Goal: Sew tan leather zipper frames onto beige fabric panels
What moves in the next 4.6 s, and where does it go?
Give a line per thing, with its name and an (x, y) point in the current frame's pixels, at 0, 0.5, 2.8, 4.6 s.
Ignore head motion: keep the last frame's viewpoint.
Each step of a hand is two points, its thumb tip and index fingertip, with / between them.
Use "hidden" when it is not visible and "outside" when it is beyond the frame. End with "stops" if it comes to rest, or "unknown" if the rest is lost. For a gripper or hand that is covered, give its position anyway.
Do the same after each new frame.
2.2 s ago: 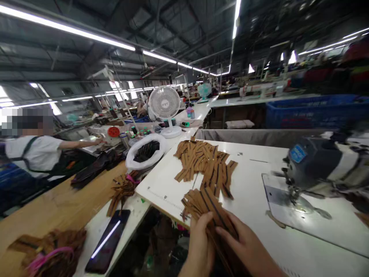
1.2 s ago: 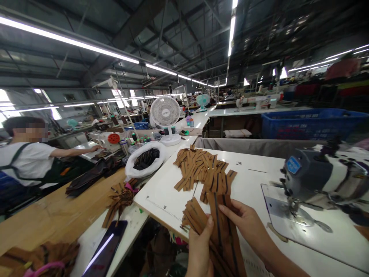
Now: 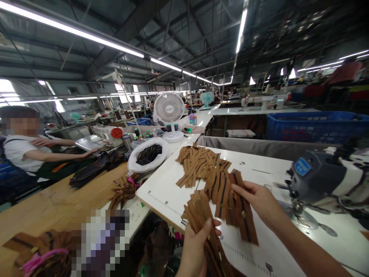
bunch of tan zippers: (205, 229) (212, 227) (198, 233) hidden
left hand: (211, 218)/(209, 215) (218, 220)/(208, 205) (206, 220)/(212, 220) outside
right hand: (231, 186)/(229, 186) (216, 203)/(212, 202) (228, 174)/(231, 179) outside

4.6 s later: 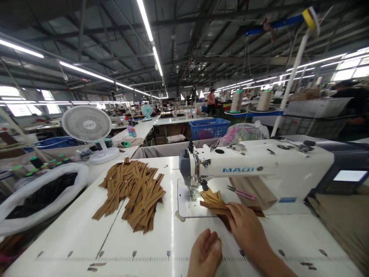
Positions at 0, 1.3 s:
left hand: (215, 244)/(212, 231) (184, 231)/(190, 235)
right hand: (229, 212)/(225, 207) (222, 217)/(222, 216)

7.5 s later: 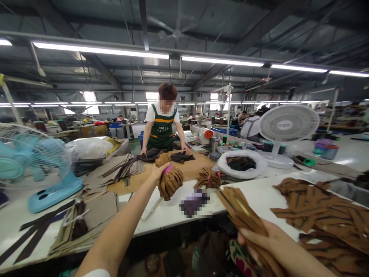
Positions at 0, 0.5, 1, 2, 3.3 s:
bunch of tan zippers: (249, 225) (245, 226) (241, 226) (245, 239) (242, 242)
tan zipper bundle with pink tie: (169, 177) (173, 181) (178, 185) stops

